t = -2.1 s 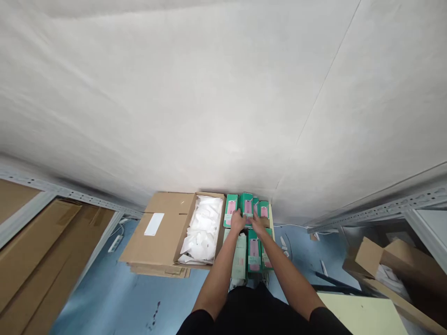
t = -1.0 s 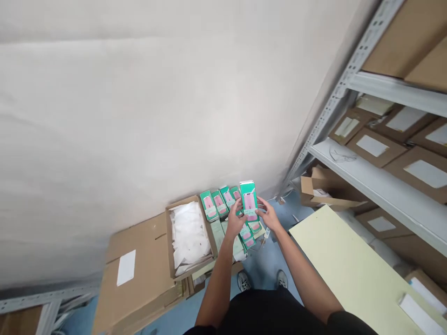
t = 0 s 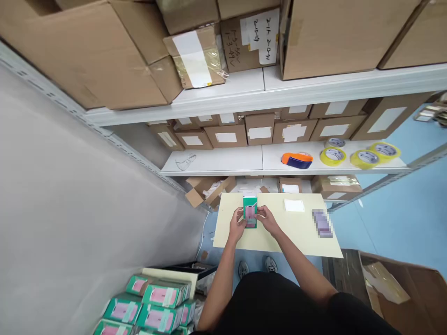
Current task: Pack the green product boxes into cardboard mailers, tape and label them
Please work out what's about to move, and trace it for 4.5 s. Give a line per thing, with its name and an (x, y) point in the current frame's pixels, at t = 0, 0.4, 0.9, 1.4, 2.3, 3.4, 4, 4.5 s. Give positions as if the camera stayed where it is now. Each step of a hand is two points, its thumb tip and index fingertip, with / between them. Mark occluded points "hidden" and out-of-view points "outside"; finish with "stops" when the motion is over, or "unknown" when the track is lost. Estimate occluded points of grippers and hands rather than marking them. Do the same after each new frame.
left hand: (246, 220)/(243, 209) (247, 218)/(243, 204) (244, 220)/(243, 207) (244, 216)/(247, 209) (239, 202)/(240, 198) (244, 226)/(248, 209) stops
right hand: (254, 215)/(257, 211) (250, 215)/(253, 209) (249, 221)/(251, 212) (246, 222)/(248, 212) (244, 223)/(247, 211) (249, 218)/(251, 216) (250, 217)/(251, 219) (256, 216)/(255, 215)

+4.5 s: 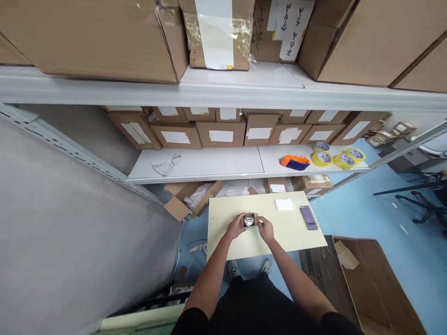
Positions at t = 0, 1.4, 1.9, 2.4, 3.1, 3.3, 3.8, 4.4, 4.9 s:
white tumbler with metal lid: (249, 220) (261, 212) (255, 214) (249, 213) (247, 210) (250, 212) (248, 215) (251, 215) (251, 220)
left hand: (245, 229)/(246, 214) (248, 234)/(244, 208) (259, 219)/(252, 198) (251, 207)/(247, 189) (248, 206)/(230, 185) (250, 208)/(232, 186) (249, 209)/(247, 193) (252, 220)/(256, 207) (251, 223)/(250, 213)
right hand: (258, 221)/(256, 219) (267, 208)/(270, 197) (254, 210)/(260, 198) (254, 229)/(257, 200) (249, 229)/(261, 199) (250, 231)/(260, 201) (257, 229)/(263, 207) (255, 219)/(256, 225) (255, 220)/(257, 225)

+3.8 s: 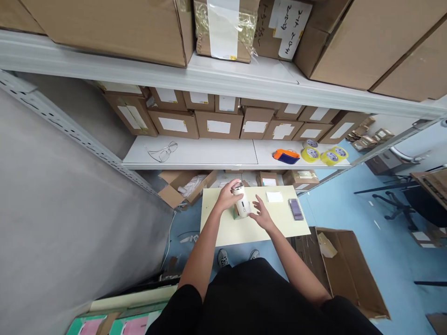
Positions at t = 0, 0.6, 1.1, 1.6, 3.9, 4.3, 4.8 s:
green product box: (237, 212) (245, 208) (243, 208) (242, 208) (215, 195) stops
left hand: (242, 195)/(241, 180) (245, 207)/(248, 195) (243, 211)/(242, 202) (240, 208)/(239, 202) (214, 194)/(209, 189) (233, 200)/(230, 193) (266, 201)/(263, 194)
right hand: (249, 214)/(255, 196) (246, 208)/(247, 213) (247, 209)/(249, 214) (246, 216)/(246, 207) (219, 197)/(218, 194) (263, 194)/(264, 182) (286, 161)/(285, 155)

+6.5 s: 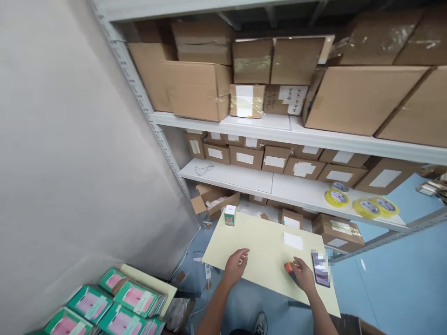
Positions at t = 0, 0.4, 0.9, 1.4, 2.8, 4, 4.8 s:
orange and blue tape dispenser: (292, 271) (302, 276) stops
left hand: (246, 257)/(249, 251) (194, 266)/(197, 257) (124, 319)/(130, 307) outside unknown
right hand: (291, 262)/(292, 259) (229, 245)/(233, 233) (168, 277)/(168, 263) outside unknown

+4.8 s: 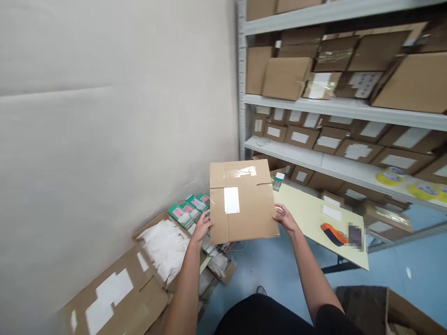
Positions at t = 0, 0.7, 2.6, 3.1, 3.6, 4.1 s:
cardboard mailer box with white label: (242, 201) (297, 182) (317, 189) (311, 183) (314, 178) (315, 180)
left hand: (214, 224)/(212, 212) (271, 185)/(270, 181) unknown
right hand: (273, 218)/(274, 207) (319, 211)/(322, 204) (329, 215)/(329, 209) (323, 202)/(323, 202) (325, 192)/(328, 191) (325, 192)/(326, 190)

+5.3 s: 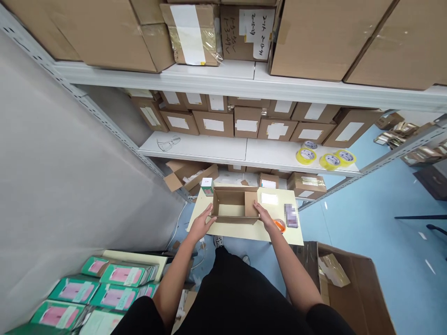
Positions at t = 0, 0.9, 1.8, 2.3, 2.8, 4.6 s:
left hand: (216, 218)/(214, 205) (212, 214)/(213, 208) (217, 206)/(215, 202) (219, 202)/(213, 197) (221, 201)/(212, 187) (232, 206)/(227, 195)
right hand: (255, 205)/(253, 201) (252, 191)/(250, 187) (259, 200)/(256, 195) (256, 204)/(262, 197) (255, 204)/(261, 199) unknown

